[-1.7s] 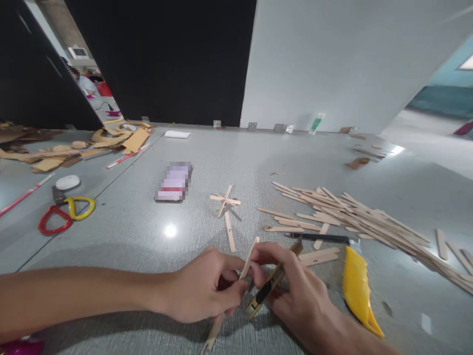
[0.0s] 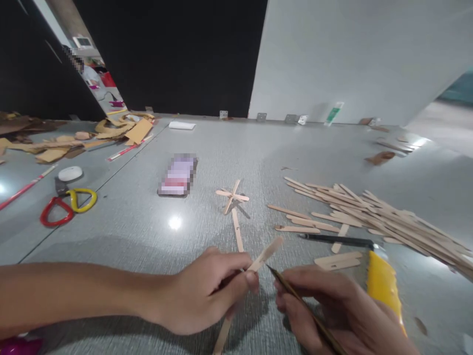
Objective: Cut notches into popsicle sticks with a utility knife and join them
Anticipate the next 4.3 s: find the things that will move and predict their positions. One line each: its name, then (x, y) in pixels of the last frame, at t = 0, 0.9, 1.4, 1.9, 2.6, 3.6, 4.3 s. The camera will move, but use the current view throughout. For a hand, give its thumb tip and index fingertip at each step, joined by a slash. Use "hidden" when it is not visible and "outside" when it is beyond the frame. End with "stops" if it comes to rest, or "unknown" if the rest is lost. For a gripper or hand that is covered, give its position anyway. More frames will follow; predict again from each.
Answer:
slim yellow and black utility knife: hidden hidden (333, 323) (330, 323) (331, 314) (320, 297) (333, 310)
notched wooden popsicle stick: (256, 264) (260, 268) (261, 274) (258, 275) (253, 275) stops
left hand: (255, 273)/(241, 299) (252, 273)/(232, 299) (249, 278)/(248, 279) (244, 268)/(242, 281) stops

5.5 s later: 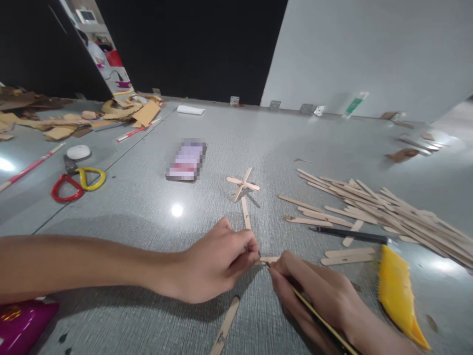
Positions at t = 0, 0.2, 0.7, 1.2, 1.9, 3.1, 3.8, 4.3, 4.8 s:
slim yellow and black utility knife: (316, 315) (324, 314) (335, 287) (340, 280) (337, 298) hidden hidden (325, 316) (333, 318)
notched wooden popsicle stick: (264, 260) (262, 260) (263, 261) (264, 262) (263, 263) (273, 256) (274, 256) (274, 260) (262, 277)
left hand: (256, 253)/(249, 265) (256, 252)/(250, 265) (255, 255)/(250, 263) (253, 254)/(249, 263) (251, 254)/(250, 264) (260, 261)/(260, 274) (259, 260)/(258, 272) (257, 260)/(254, 273) (249, 265)/(239, 281)
right hand: (275, 274)/(287, 302) (272, 279)/(286, 300) (269, 260)/(275, 286) (276, 253)/(281, 281) (274, 261)/(278, 289) unknown

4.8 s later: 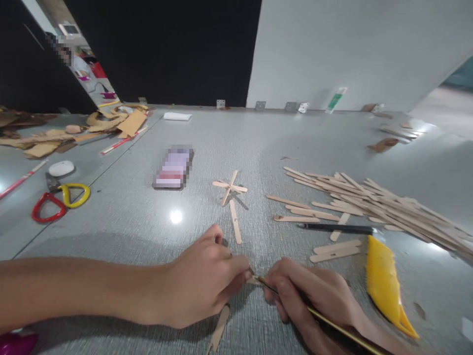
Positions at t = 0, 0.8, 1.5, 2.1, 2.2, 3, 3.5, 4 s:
slim yellow and black utility knife: (321, 317) (330, 314) (321, 318) (326, 318) (333, 317) (329, 315) (325, 313) (302, 328)
left hand: (240, 269)/(230, 286) (233, 271)/(226, 280) (233, 270)/(225, 283) (231, 271)/(223, 283) (230, 269)/(225, 282) (231, 270)/(223, 282) (230, 269)/(225, 280) (226, 271)/(223, 285)
right hand: (272, 275)/(278, 308) (268, 273)/(272, 305) (266, 283)/(281, 315) (269, 277)/(280, 310) (270, 272)/(282, 307) (265, 276)/(270, 305) (265, 279)/(276, 308) (264, 284)/(269, 316)

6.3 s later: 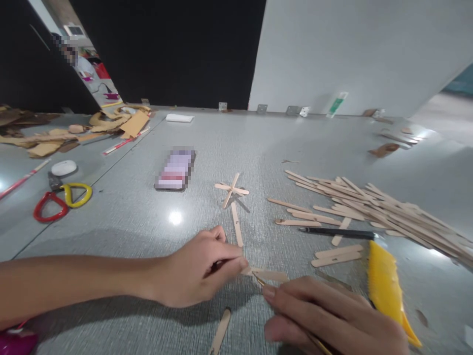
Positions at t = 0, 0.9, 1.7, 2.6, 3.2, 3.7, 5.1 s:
notched wooden popsicle stick: (255, 273) (247, 236) (250, 243) (251, 261) (255, 278) stops
plain wooden popsicle stick: hidden hidden (327, 212) (286, 258) (286, 290) (285, 281) hidden
left hand: (245, 261)/(216, 276) (238, 233)/(230, 257) (240, 240)/(235, 264) (246, 255)/(224, 271) (244, 270)/(224, 281) (244, 268)/(227, 284) (240, 272)/(226, 286)

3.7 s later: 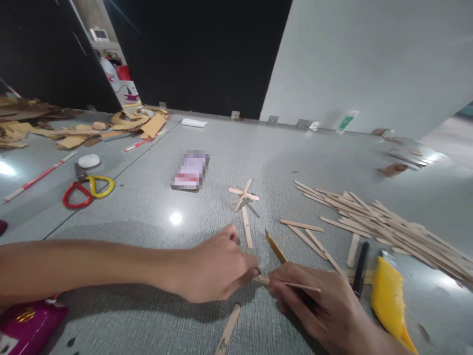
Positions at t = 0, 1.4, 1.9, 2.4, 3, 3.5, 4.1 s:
notched wooden popsicle stick: (262, 280) (267, 281) (266, 269) (258, 271) (257, 277) (265, 255) (260, 249)
plain wooden popsicle stick: (294, 285) hidden hidden hidden (293, 270) (305, 264) (299, 262)
left hand: (253, 270)/(236, 284) (252, 272)/(239, 284) (254, 260)/(244, 281) (255, 250)/(236, 281) (263, 252)/(240, 283) (264, 266)/(252, 265) (276, 259)/(258, 251)

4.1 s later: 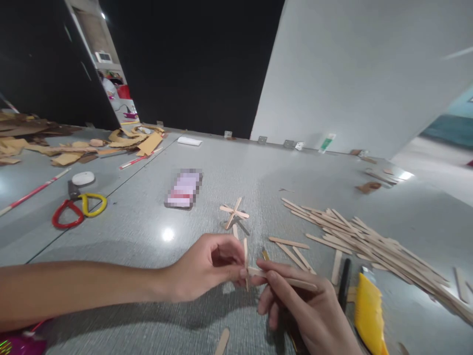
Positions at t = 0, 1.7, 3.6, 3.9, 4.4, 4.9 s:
slim yellow and black utility knife: (282, 303) (282, 303) (282, 303) (282, 303) (272, 293) hidden
notched wooden popsicle stick: (246, 266) (237, 338) (250, 283) (244, 279) (244, 290) (242, 308)
plain wooden popsicle stick: (282, 279) hidden (279, 309) (308, 268) (300, 255) (300, 255)
left hand: (260, 277)/(245, 269) outside (260, 288)/(260, 285) (260, 287)/(248, 287) (257, 294)/(247, 298) (242, 296)/(253, 292)

